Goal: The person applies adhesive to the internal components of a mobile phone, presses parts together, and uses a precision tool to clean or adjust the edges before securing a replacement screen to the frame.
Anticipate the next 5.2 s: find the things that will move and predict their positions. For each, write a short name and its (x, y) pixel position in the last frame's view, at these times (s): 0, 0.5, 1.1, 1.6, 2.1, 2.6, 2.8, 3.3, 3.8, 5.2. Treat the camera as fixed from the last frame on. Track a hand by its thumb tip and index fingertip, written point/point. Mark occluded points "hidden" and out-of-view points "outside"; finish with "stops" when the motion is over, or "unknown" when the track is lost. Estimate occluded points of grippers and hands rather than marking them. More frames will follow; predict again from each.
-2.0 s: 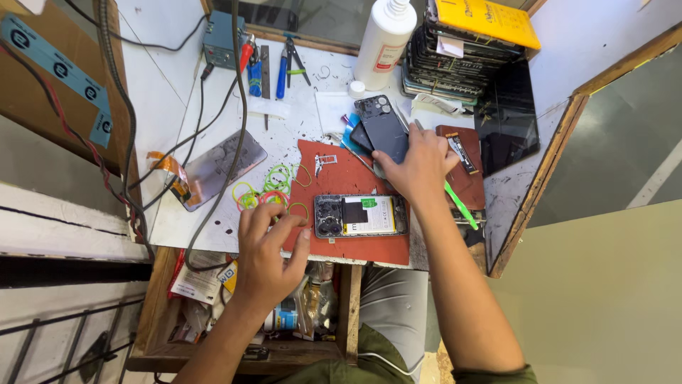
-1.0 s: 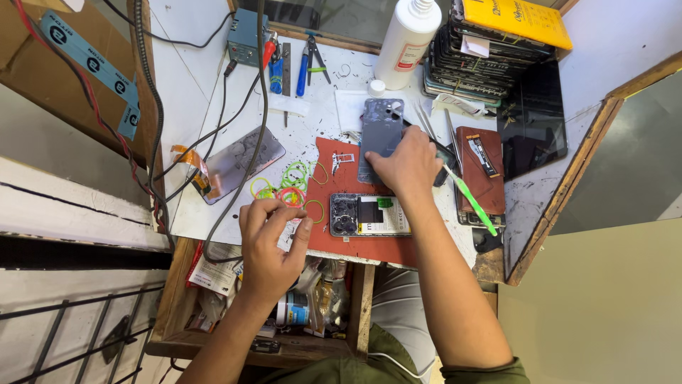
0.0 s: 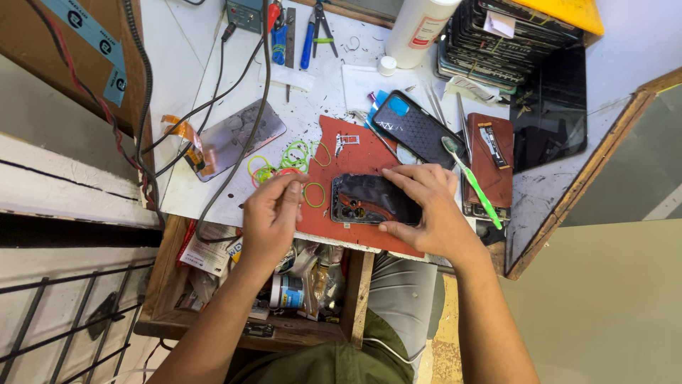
left hand: (298, 186)/(308, 180) (333, 203)/(328, 189) (336, 205)/(332, 188) (337, 205)/(334, 194) (336, 213)/(338, 204) (333, 229)/(345, 218) (332, 231)/(344, 216) (332, 239)/(344, 218) (336, 231)/(346, 218) (348, 222)/(347, 179)
right hand: (382, 232)/(386, 172) (373, 232)/(376, 176) (374, 233)/(374, 177) (351, 225)/(347, 191) (359, 221)/(343, 193) (367, 210)/(346, 191) (365, 207)/(348, 196) (357, 198)/(345, 188) (346, 188)/(347, 187) (362, 204)/(351, 181)

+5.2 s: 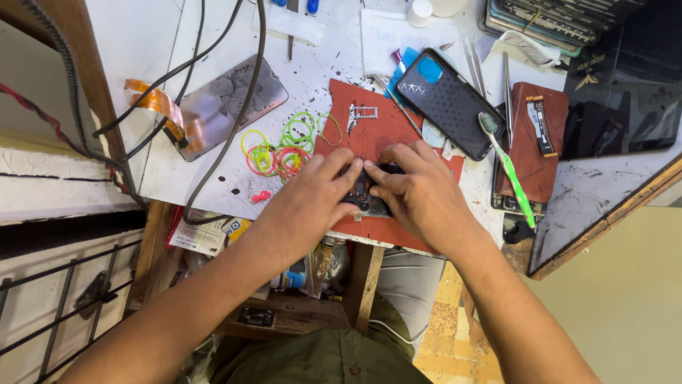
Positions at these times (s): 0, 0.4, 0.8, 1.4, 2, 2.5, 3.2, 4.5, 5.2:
dark gray phone back cover: (382, 190) (381, 189) (392, 192) (394, 189) (394, 184) (394, 184) (398, 186) (400, 194) (398, 192)
left hand: (356, 215)/(359, 163) (354, 213)/(357, 164) (355, 195)/(362, 169) (359, 175)/(353, 174) (357, 175)/(350, 175) (353, 186)/(351, 179) (361, 211)/(369, 162) (389, 217)/(400, 169) (409, 214)/(430, 170)
right hand: (374, 195)/(364, 166) (374, 209)/(365, 168) (378, 217)/(369, 170) (382, 212)/(367, 193) (384, 217)/(377, 203) (373, 221)/(369, 212) (424, 209)/(432, 171) (434, 221)/(452, 183) (447, 222)/(446, 187)

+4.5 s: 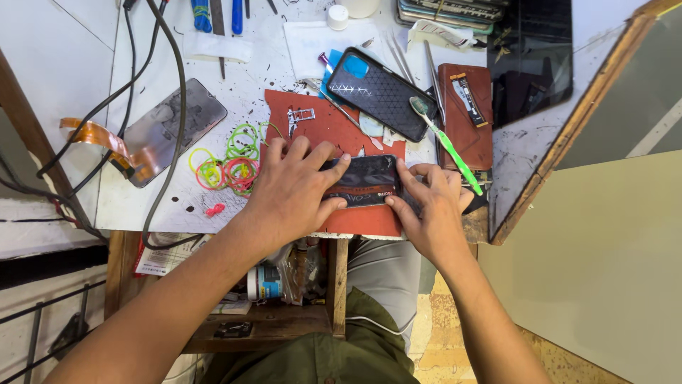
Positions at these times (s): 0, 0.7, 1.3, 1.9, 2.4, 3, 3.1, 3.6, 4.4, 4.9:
left hand: (342, 206)/(344, 159) (362, 200)/(373, 155) (375, 198)/(378, 154) (377, 199)/(394, 158) (363, 193)/(393, 163) (365, 195)/(394, 160) (368, 194)/(395, 159) (374, 200)/(392, 156) (375, 197)/(390, 151) (362, 203)/(366, 157)
right hand: (387, 203)/(395, 164) (399, 202)/(392, 169) (395, 197)/(393, 177) (394, 201)/(395, 191) (395, 203)/(392, 188) (393, 195)/(391, 175) (394, 195)/(391, 174) (395, 197)/(392, 170) (395, 196)/(391, 155) (395, 196)/(394, 148)

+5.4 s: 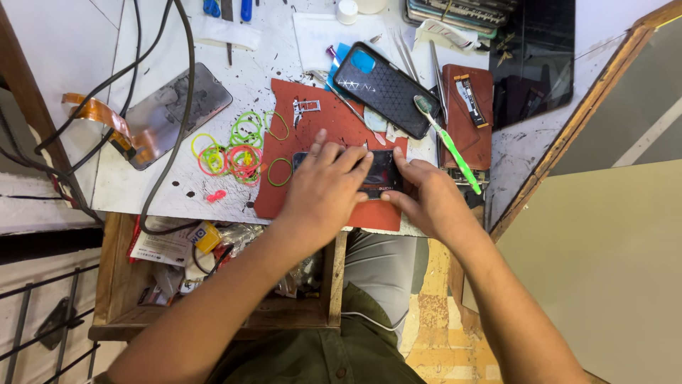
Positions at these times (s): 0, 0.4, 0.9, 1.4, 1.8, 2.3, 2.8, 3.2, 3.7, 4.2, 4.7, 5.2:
dark gray phone back cover: (347, 175) (351, 173) (345, 170) (336, 166) (336, 168) (344, 171) stops
left hand: (363, 200)/(367, 156) (329, 198)/(337, 152) (341, 192)/(341, 147) (317, 194)/(321, 146) (316, 195)/(320, 143) (317, 200)/(314, 167) (314, 200)/(315, 172) (312, 199)/(314, 171) (309, 199)/(314, 168) (360, 201)/(347, 152) (357, 224)/(345, 172) (365, 199)/(360, 150)
right hand: (386, 198)/(398, 149) (391, 197)/(393, 144) (351, 201)/(349, 147) (348, 194)/(344, 141) (350, 193)/(344, 140) (354, 200)/(332, 176) (363, 208)/(346, 187) (346, 208)/(357, 165) (352, 204)/(373, 151) (369, 200)/(387, 153) stops

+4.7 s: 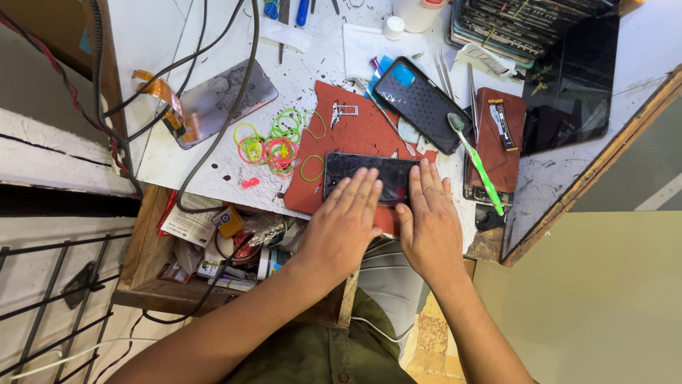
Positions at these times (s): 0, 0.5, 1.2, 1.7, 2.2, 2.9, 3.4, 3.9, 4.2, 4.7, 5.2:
left hand: (380, 230)/(376, 179) (390, 207)/(392, 160) (371, 214)/(363, 174) (342, 205)/(332, 168) (326, 189)/(337, 152) (327, 201)/(328, 181) (326, 201)/(331, 187) (343, 199)/(334, 180) (349, 196)/(345, 168) (362, 190)/(355, 153) (364, 189)/(359, 150)
right hand: (399, 206)/(415, 167) (395, 205)/(416, 165) (393, 193)/(414, 163) (391, 196)/(411, 165) (392, 197)/(411, 166) (390, 197)/(408, 166) (373, 200)/(374, 167) (361, 199)/(367, 167) (364, 198)/(366, 166) (362, 213)/(374, 172) (475, 122)/(486, 113)

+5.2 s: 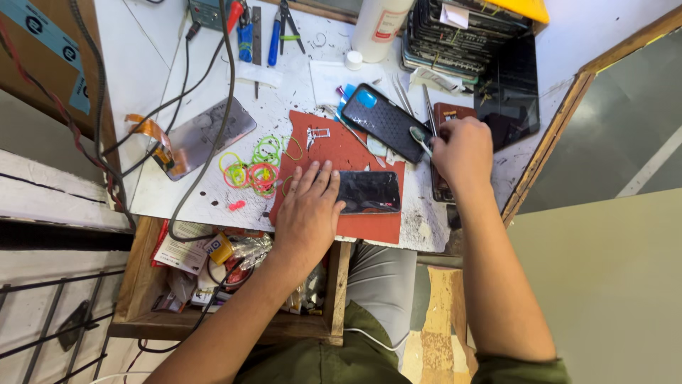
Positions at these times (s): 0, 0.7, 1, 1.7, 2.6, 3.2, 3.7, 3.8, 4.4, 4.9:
curved metal tweezers: (403, 96) (400, 96) (424, 68) (422, 224) (386, 213) (386, 212) (387, 208) (386, 206) (388, 210) (361, 253)
right hand: (436, 137)/(445, 128) (401, 109)/(418, 106) (423, 80)/(430, 83) (404, 219)/(399, 205) (362, 208)/(361, 212) (365, 208)/(365, 212) (366, 202)/(365, 209) (366, 200)/(365, 208) (370, 206)/(369, 210) (343, 247)/(350, 242)

